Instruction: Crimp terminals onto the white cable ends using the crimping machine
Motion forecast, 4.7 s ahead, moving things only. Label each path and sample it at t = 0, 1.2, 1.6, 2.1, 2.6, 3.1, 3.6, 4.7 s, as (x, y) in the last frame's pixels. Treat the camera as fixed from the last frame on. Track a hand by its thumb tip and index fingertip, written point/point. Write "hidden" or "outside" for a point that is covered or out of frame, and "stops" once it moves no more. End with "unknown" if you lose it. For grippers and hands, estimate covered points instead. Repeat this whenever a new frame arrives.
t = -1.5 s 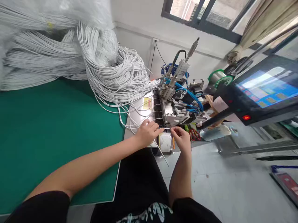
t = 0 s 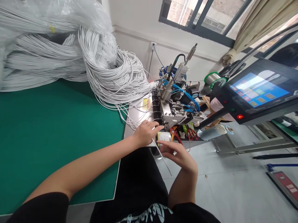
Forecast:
white cable: (159, 126) (152, 119) stops
white cable: (157, 148) (165, 135) (162, 130) (163, 131) (163, 129) (164, 128) (161, 127) (155, 123)
left hand: (156, 132)/(163, 127) (161, 136)/(160, 134) (157, 130)/(158, 130) (157, 130)/(159, 130) (155, 130)/(161, 128) (155, 130)/(163, 127) (155, 130)/(159, 126) (149, 130)/(154, 123)

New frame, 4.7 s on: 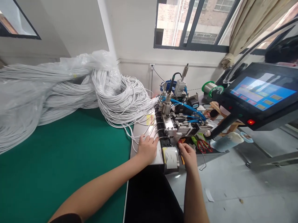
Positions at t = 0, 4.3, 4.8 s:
white cable: (159, 138) (150, 146) (150, 146)
looped bunch of white cables: (128, 104) (128, 94) (128, 97)
left hand: (154, 146)/(158, 138) (130, 77)/(129, 76) (145, 89)/(147, 87)

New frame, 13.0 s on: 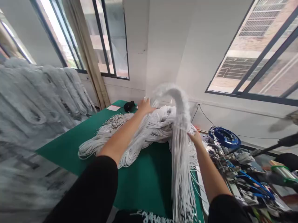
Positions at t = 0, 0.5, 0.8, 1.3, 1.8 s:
plastic-wrapped white cable bundle: (170, 96) (159, 111) (156, 112) (159, 119) (159, 119)
left hand: (155, 106)/(148, 98) (138, 133)/(135, 127) (136, 135)/(134, 130) (134, 194)/(134, 189) outside
right hand: (190, 130)/(192, 131) (183, 169)/(185, 168) (166, 191)/(164, 189) (151, 205)/(151, 208) outside

